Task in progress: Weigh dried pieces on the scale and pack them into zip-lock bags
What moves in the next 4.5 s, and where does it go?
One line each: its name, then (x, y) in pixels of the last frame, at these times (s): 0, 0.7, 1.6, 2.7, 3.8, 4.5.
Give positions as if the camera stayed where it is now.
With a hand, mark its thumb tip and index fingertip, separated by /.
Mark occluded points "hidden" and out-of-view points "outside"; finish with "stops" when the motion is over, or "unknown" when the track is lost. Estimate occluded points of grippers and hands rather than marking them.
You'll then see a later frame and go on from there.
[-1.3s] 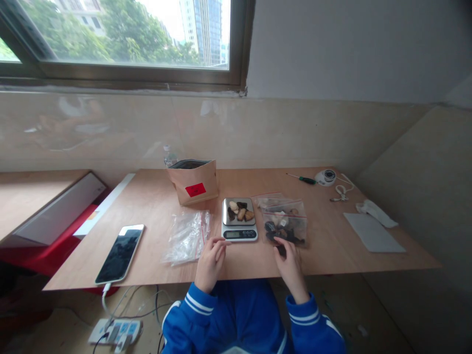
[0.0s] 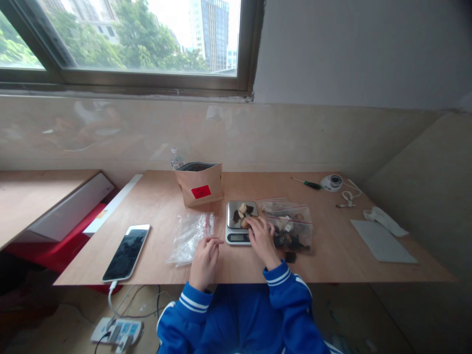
brown paper pouch with red label: (201, 185) (201, 185) (209, 203) (208, 206) (198, 188) (198, 188)
left hand: (216, 246)/(223, 244) (216, 247)/(223, 245) (193, 208)/(195, 205) (198, 216)/(200, 212) (249, 230)/(249, 221) (240, 227)/(241, 224)
right hand: (252, 229)/(244, 221) (257, 224)/(251, 218) (223, 246)/(211, 232) unknown

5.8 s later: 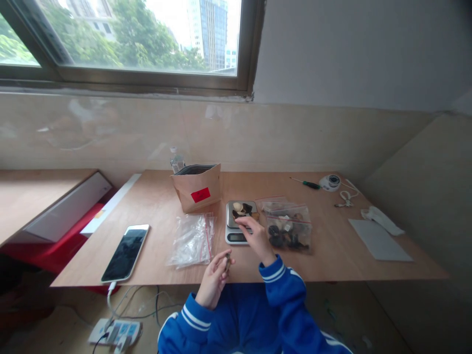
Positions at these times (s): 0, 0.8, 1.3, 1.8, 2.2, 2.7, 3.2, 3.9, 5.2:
clear zip-lock bag: hidden hidden hidden (192, 238) (192, 238) (192, 237) (196, 238) (215, 225) (218, 235)
dark dried piece: (227, 263) (244, 260) (271, 242) (283, 246) stops
left hand: (228, 260)/(230, 251) (243, 263)/(246, 254) (233, 260)/(236, 260) (206, 246)/(202, 240) (205, 244)/(204, 248) (200, 248)/(199, 242) (208, 247)/(206, 249) (214, 230)/(213, 235) (216, 237)/(217, 242)
right hand: (243, 226)/(236, 224) (246, 263)/(245, 253) (274, 241)/(272, 239) (287, 245)/(282, 242) (276, 248)/(271, 241) (202, 256)/(195, 252) (214, 246)/(213, 242) (256, 222)/(253, 215) (236, 218)/(246, 213)

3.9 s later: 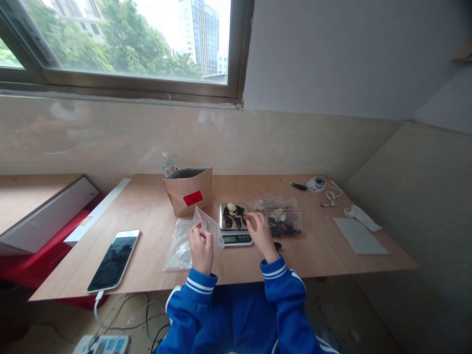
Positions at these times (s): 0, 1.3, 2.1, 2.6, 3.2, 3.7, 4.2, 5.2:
clear zip-lock bag: (207, 228) (210, 238) stops
bunch of brown dried pieces: (235, 218) (233, 218) (227, 218) (209, 238) stops
right hand: (247, 223)/(244, 217) (228, 220)/(238, 216) (223, 218)/(219, 218) (226, 214)/(219, 208) (223, 215)/(219, 213) (243, 216)/(234, 206) (245, 217)/(241, 217) (241, 217)/(237, 213)

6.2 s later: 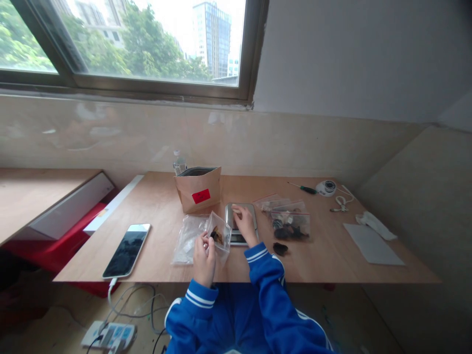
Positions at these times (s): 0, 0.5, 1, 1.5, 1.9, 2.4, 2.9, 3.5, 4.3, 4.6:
clear zip-lock bag: (218, 236) (218, 237) (219, 233) (236, 240) (240, 246) (238, 243) (237, 243) (230, 251) stops
pale round dried slice: (235, 208) (221, 248) (227, 240) (245, 241) (251, 242) (247, 242) (246, 245) hidden hidden hidden
bunch of brown dried pieces: (217, 236) (218, 237) (218, 233) (234, 245) (240, 251) (234, 246) (233, 248) hidden hidden (228, 253)
left hand: (211, 239)/(211, 244) (211, 238)/(211, 243) (209, 234)/(202, 224) (223, 234)/(225, 233) (221, 233)/(221, 232) (216, 236)/(216, 235) (216, 239)/(215, 238) (217, 242)/(217, 242) stops
right hand: (235, 212)/(230, 207) (234, 223)/(230, 220) (229, 242)/(227, 228) (251, 233)/(241, 226) (264, 233)/(257, 234) (263, 240)/(261, 238) (257, 241)/(256, 239) (232, 243)/(230, 234) (224, 239)/(224, 243) (229, 238)/(228, 243)

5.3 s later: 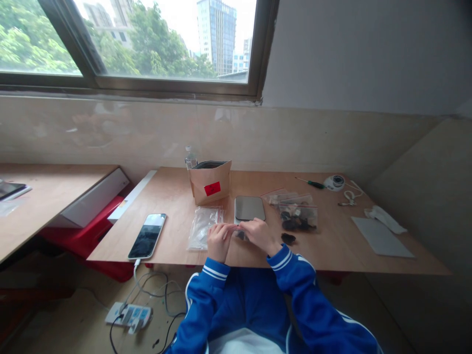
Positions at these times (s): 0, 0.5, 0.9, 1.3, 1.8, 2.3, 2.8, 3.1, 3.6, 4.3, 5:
clear zip-lock bag: (240, 235) (243, 237) (241, 238) (241, 239) (245, 237) (246, 235) (245, 238) (246, 236) (251, 233) (250, 236) (248, 236)
left hand: (233, 229)/(235, 228) (229, 229)/(233, 229) (233, 230)/(235, 230) (231, 231)/(235, 230) (229, 230)/(232, 230) (226, 228)/(229, 227) (226, 230)/(229, 230) (225, 227)/(226, 227) (238, 226)/(238, 226) (236, 227)/(237, 228) (237, 229)/(238, 230)
right hand: (241, 227)/(243, 232) (246, 230)/(247, 233) (241, 229)/(241, 230) (242, 228)/(243, 233) (251, 228)/(253, 234) (259, 228)/(259, 235) (262, 231)/(262, 236) (263, 228)/(262, 229) (267, 228)/(265, 228) (261, 231)/(259, 231) (258, 229)/(257, 234)

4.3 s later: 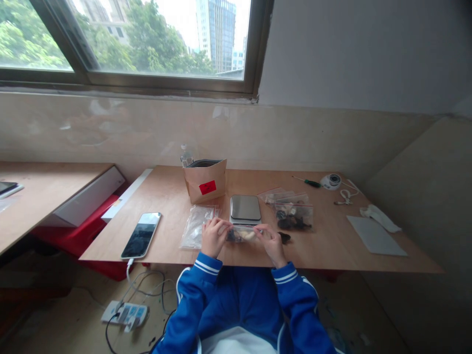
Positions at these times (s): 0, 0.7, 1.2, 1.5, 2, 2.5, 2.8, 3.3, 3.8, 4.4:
brown paper pouch with red label: (205, 182) (205, 182) (205, 182) (205, 182) (205, 182) (205, 182) (205, 182) (206, 182) (214, 190) (214, 195)
clear zip-lock bag: (243, 235) (242, 236) (241, 236) (237, 235) (239, 236) (292, 214) (301, 220) stops
dark dried piece: (285, 238) (285, 238) (285, 238) (285, 238) (285, 238) (285, 238) (285, 238) (281, 236) (274, 226) (268, 216)
pale round dried slice: (248, 235) (246, 236) (246, 236) hidden hidden hidden hidden (315, 223) stops
bunch of brown dried pieces: (236, 236) (237, 237) (236, 237) (251, 234) (274, 228) (296, 223) (299, 224) (303, 226) stops
left hand: (230, 226)/(231, 227) (231, 228)/(232, 229) (231, 228)/(231, 230) (232, 229)/(233, 231) (233, 232)/(237, 232) (222, 230)/(226, 225) (214, 227)/(215, 218) (191, 169)/(184, 161) (201, 187)/(202, 186) (202, 194)/(202, 195)
right hand: (256, 230)/(254, 230) (253, 228)/(252, 233) (252, 227)/(248, 233) (245, 229)/(242, 234) (246, 230)/(241, 235) (302, 208)/(295, 208) (298, 215)/(304, 203) (279, 231)/(278, 225) (268, 220)/(260, 215) (264, 215)/(260, 212)

